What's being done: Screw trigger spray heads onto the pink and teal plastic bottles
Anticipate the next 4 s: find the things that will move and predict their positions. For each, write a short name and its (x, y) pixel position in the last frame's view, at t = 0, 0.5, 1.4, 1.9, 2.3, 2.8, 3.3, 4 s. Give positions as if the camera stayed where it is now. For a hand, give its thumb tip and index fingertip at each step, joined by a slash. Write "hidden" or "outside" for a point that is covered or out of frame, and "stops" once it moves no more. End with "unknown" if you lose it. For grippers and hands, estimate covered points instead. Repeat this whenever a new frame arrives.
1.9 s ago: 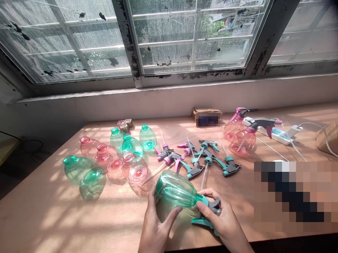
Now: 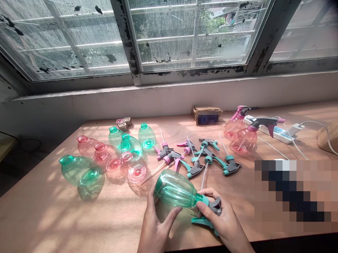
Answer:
left hand: (177, 201)/(161, 180) (176, 201)/(161, 181) (177, 203)/(158, 180) (176, 202)/(159, 181) (176, 202)/(158, 180) (176, 202)/(159, 183) (171, 205)/(154, 187) (176, 205)/(158, 183)

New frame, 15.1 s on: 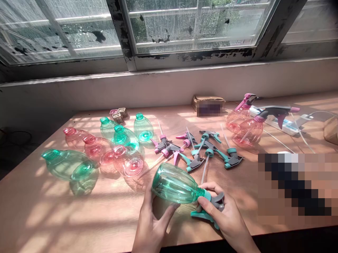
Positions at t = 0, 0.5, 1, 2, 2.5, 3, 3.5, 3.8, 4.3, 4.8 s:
left hand: (174, 197)/(158, 175) (175, 197)/(159, 175) (176, 197)/(159, 174) (174, 199)/(159, 176) (174, 199)/(158, 178) (173, 197)/(157, 178) (178, 205)/(155, 178) (174, 202)/(157, 178) (176, 203)/(151, 175) (177, 201)/(158, 176)

